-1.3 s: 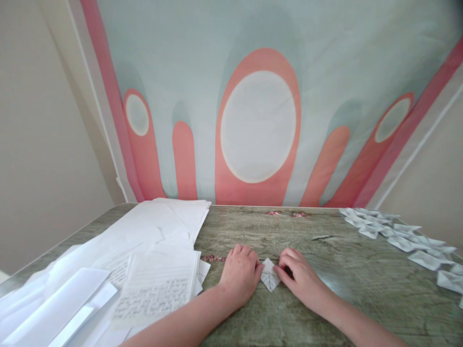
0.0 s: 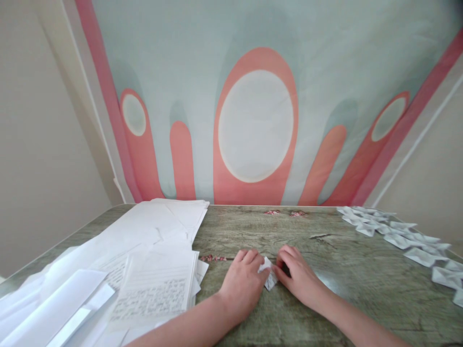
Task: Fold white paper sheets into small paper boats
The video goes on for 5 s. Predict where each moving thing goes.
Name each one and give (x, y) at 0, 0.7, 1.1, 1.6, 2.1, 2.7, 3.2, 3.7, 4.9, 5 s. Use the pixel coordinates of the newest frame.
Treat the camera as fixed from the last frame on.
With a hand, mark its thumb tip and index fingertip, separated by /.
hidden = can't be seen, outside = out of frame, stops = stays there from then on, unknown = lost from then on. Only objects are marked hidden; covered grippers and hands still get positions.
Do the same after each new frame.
left hand: (267, 280)/(271, 273) (265, 285)/(270, 274) (266, 286)/(268, 276) (265, 287)/(268, 276) (264, 286)/(270, 269) (256, 291)/(253, 275) (244, 274)/(252, 267) (262, 284)/(268, 274) (264, 282)/(268, 260) (264, 283)/(269, 260)
right hand: (275, 265)/(280, 271) (289, 281)/(270, 274) (290, 283)/(272, 274) (296, 284)/(279, 275) (284, 284)/(271, 275) (284, 282)/(273, 277) (285, 283)/(271, 276) (286, 282)/(275, 279) (277, 274)/(280, 273) (277, 275)/(279, 274)

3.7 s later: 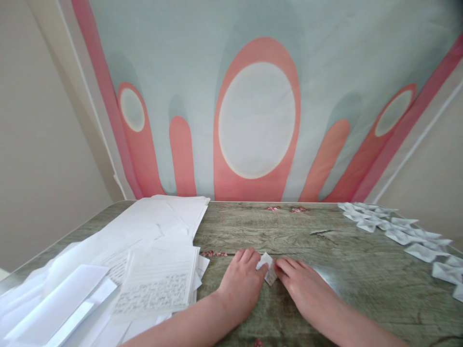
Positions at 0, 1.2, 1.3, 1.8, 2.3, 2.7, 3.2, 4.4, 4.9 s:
left hand: (262, 279)/(268, 269) (264, 276)/(268, 255) (264, 277)/(269, 255) (262, 272)/(268, 253) (272, 269)/(271, 259) (268, 271)/(270, 263) (260, 274)/(266, 276) (261, 267)/(259, 269) (260, 267)/(259, 263)
right hand: (287, 277)/(275, 274) (278, 269)/(280, 268) (277, 270)/(279, 269) (274, 271)/(276, 266) (272, 274)/(276, 278) (280, 270)/(279, 272) (280, 277)/(277, 283) (277, 267)/(284, 277) (278, 269)/(283, 271)

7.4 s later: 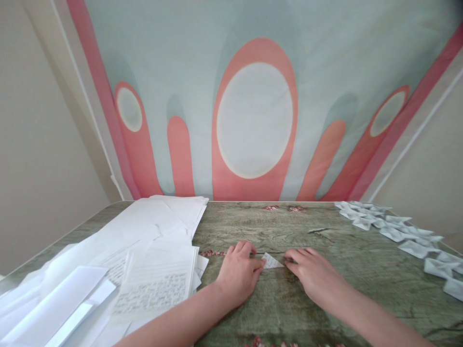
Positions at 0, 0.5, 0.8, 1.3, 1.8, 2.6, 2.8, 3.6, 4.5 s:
left hand: (264, 266)/(266, 268) (266, 277)/(269, 263) (269, 281)/(271, 266) (264, 281)/(260, 273) (263, 275)/(262, 275) (267, 272)/(268, 271) (268, 272)/(269, 271) (265, 276)/(273, 264) (267, 270)/(267, 260)
right hand: (296, 265)/(286, 269) (279, 270)/(268, 264) (277, 270)/(268, 266) (278, 272)/(268, 265) (279, 270)/(267, 263) (277, 269)/(266, 262) (277, 268)/(266, 259) (275, 271)/(270, 252) (272, 274)/(266, 261)

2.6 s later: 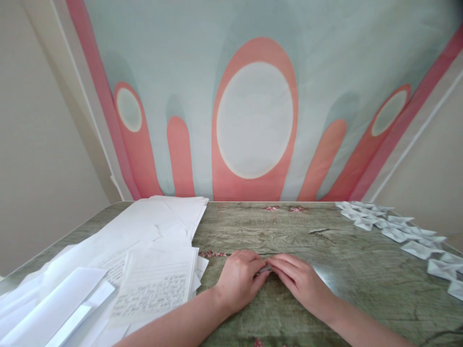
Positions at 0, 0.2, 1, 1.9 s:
left hand: (268, 273)/(268, 272) (268, 273)/(270, 272) (266, 277)/(273, 265) (268, 271)/(268, 261)
right hand: (277, 271)/(266, 263) (278, 269)/(267, 260) (276, 272)/(270, 253) (273, 275)/(267, 262)

